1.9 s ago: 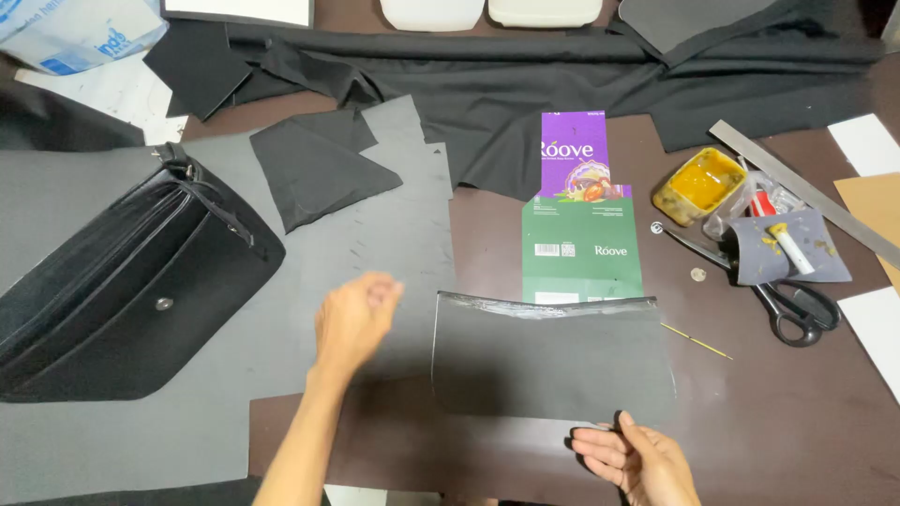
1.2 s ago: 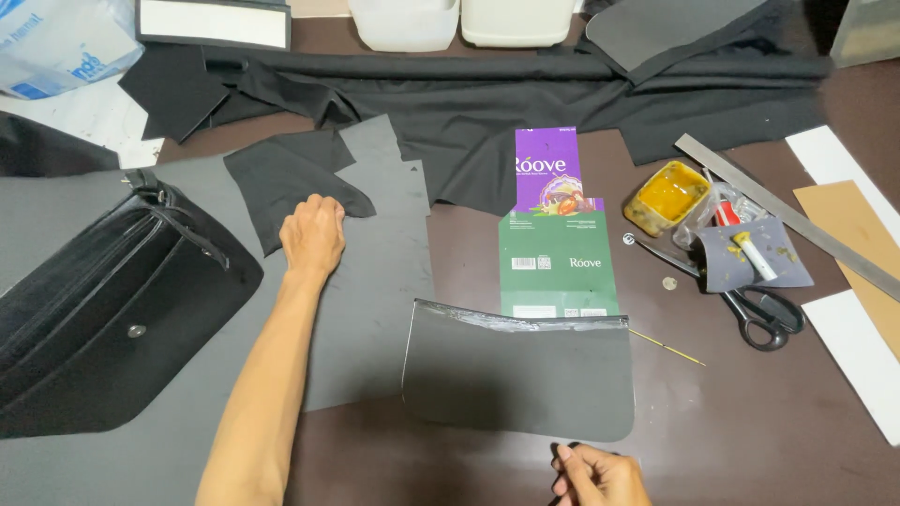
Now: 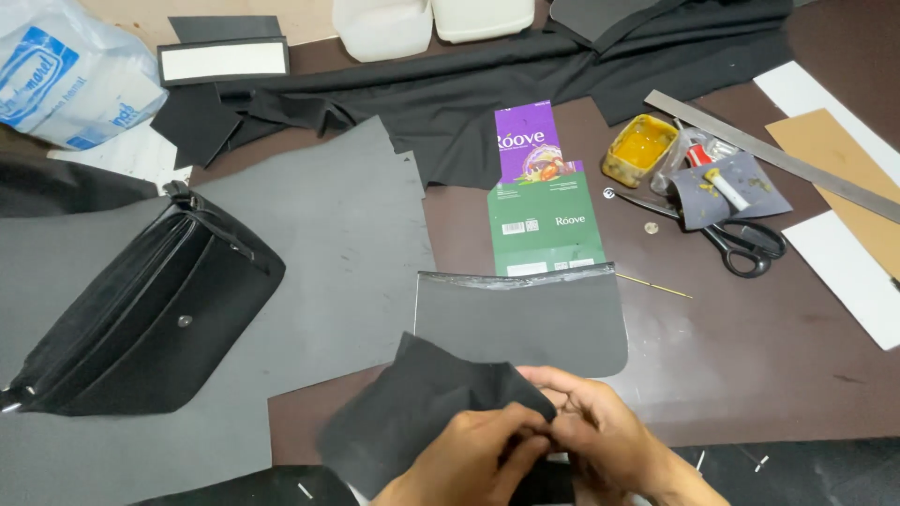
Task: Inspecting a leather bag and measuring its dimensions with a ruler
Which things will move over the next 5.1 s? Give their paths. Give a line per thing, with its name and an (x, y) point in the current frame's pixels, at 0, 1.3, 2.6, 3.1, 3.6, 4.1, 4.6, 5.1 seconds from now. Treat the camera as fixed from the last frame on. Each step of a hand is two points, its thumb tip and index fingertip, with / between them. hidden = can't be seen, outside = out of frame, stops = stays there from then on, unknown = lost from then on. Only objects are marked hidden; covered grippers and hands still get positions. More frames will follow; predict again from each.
black fabric piece: (429, 408) (562, 417) (692, 476) (673, 429) (497, 401) stops
grey rounded panel with glued edge: (522, 323) (522, 323) (503, 303) stops
left hand: (541, 441)/(545, 431) (458, 360)/(442, 345) (578, 262)/(574, 239) (583, 466)/(596, 439) (405, 394)/(406, 388) (406, 381)/(406, 393) (402, 388)/(400, 375) (401, 388)/(396, 385)
right hand: (544, 420)/(510, 376) (673, 413)/(687, 410) outside/(773, 482) (769, 459)/(790, 421) (610, 396)/(613, 377) (629, 381)/(638, 382) (635, 379)/(640, 378) (637, 380)/(648, 379)

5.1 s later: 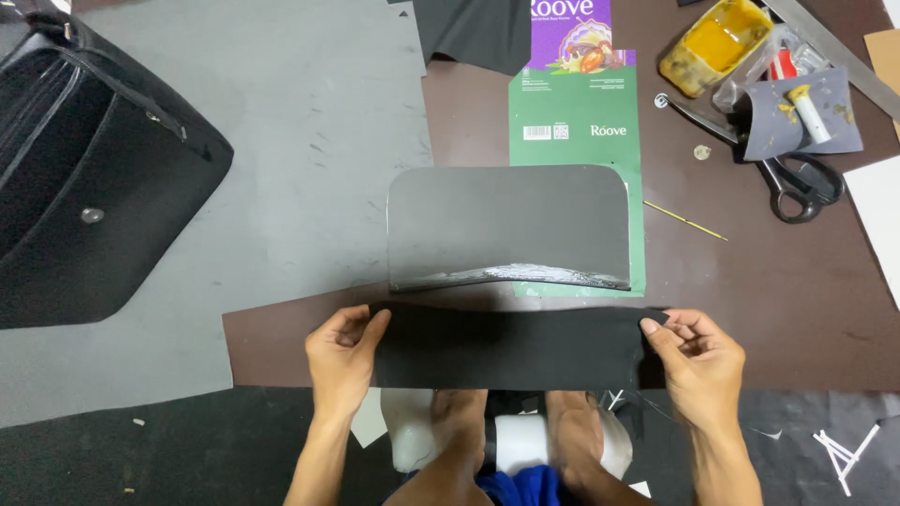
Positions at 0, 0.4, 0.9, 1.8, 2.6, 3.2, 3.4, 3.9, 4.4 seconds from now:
right hand: (648, 324)/(661, 324) (648, 316)/(659, 318) (642, 304)/(651, 302) stops

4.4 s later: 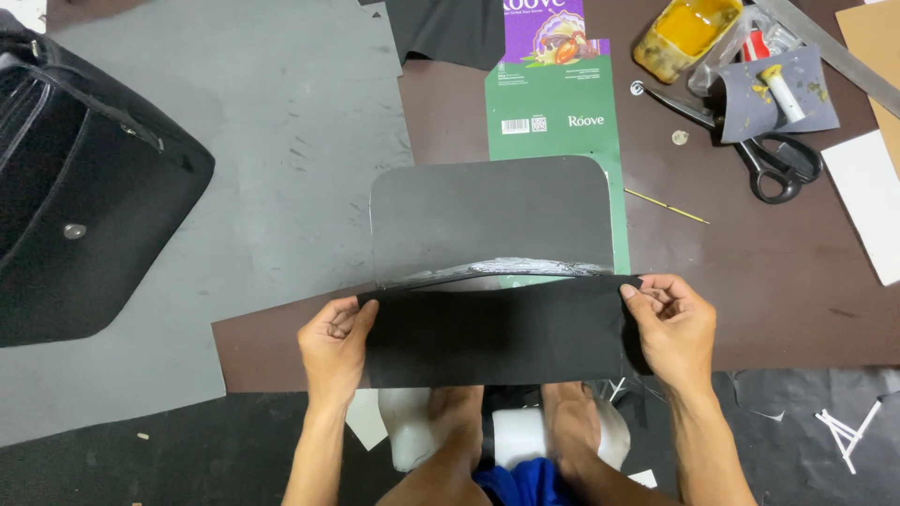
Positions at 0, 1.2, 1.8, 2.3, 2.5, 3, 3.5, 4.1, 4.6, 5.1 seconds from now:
black fabric piece: (499, 335) (496, 131) (489, 176) (489, 178) (491, 182) (491, 184) (491, 185) (491, 188) (492, 198) (490, 197)
left hand: (373, 305)/(369, 300) (322, 194)/(338, 200) (370, 242)/(354, 222) (376, 237)/(361, 222) (377, 243)/(362, 230) (377, 247)/(361, 232) (377, 247)/(361, 232) (377, 249)/(360, 241) (376, 262)/(359, 256) (373, 259)/(361, 252)
right hand: (631, 291)/(639, 286) (662, 178)/(671, 179) (614, 225)/(636, 212) (611, 227)/(634, 216) (613, 232)/(635, 220) (611, 235)/(634, 223) (612, 236)/(634, 223) (611, 236)/(633, 224) (611, 245)/(633, 233) (611, 246)/(633, 234)

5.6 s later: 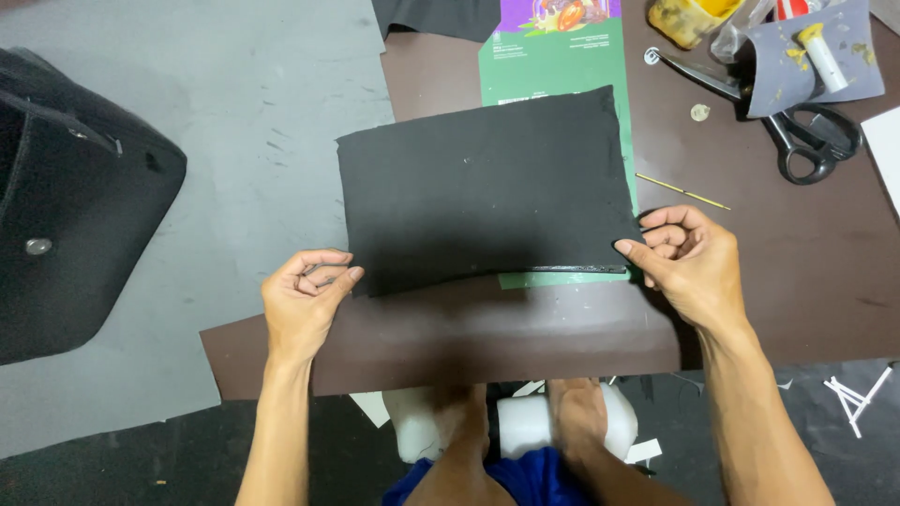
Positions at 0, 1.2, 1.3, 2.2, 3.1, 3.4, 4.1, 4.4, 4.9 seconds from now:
black fabric piece: (487, 194) (486, 194) (485, 194) (485, 192) (487, 185) (495, 206) (532, 382) (510, 337) (511, 334)
left hand: (356, 272)/(345, 264) (357, 270)/(346, 266) (356, 270)/(350, 266) (344, 266)/(346, 260) (330, 255)/(328, 246) (310, 273)/(312, 271) (352, 323)/(354, 322) (361, 312)/(363, 311) (363, 310)/(363, 307)
right hand: (620, 242)/(645, 228) (621, 242)/(644, 228) (621, 243)/(645, 229) (626, 239)/(629, 232) (655, 231)/(655, 216) (697, 242)/(701, 226) (672, 281)/(667, 295) (650, 277)/(646, 292) (647, 279)/(644, 293)

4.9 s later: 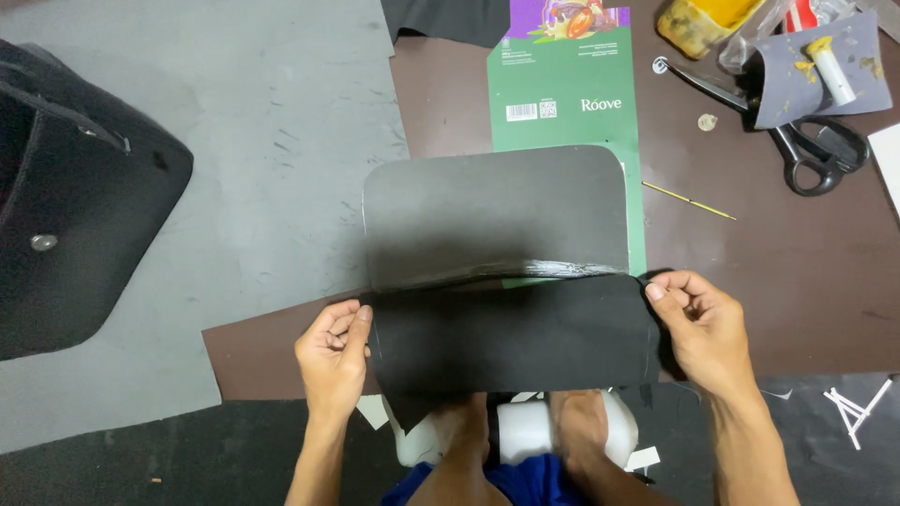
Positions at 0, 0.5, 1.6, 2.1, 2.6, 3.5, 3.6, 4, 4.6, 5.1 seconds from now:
left hand: (367, 310)/(366, 308) (368, 310)/(368, 304) (378, 312)/(359, 299) (377, 298)/(358, 285) (377, 296)/(359, 283) (375, 296)/(356, 282) (375, 296)/(355, 282) (379, 307)/(365, 285) (370, 330)/(383, 326) (372, 299)/(356, 287)
right hand: (653, 286)/(649, 299) (631, 311)/(660, 299) (637, 303)/(665, 287) (634, 293)/(663, 273) (640, 290)/(661, 273) (644, 291)/(662, 272) (645, 290)/(663, 271) (644, 298)/(652, 282) (643, 321)/(660, 321) (650, 289)/(674, 268)

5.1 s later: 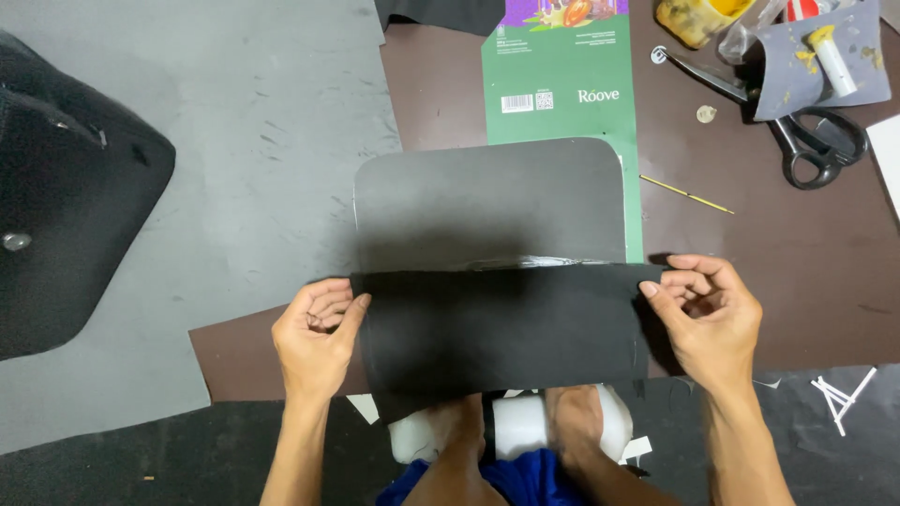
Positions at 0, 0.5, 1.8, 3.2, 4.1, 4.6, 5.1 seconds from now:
left hand: (364, 298)/(349, 285) (361, 287)/(340, 272) (359, 277)/(337, 263) (356, 281)/(362, 264) (374, 321)/(358, 273) (516, 384)/(492, 291) (505, 380)/(479, 289)
right hand: (649, 285)/(673, 263) (647, 270)/(670, 253) (641, 261)/(667, 246) (640, 271)/(632, 261) (647, 308)/(660, 266) (498, 354)/(500, 288) (501, 352)/(512, 284)

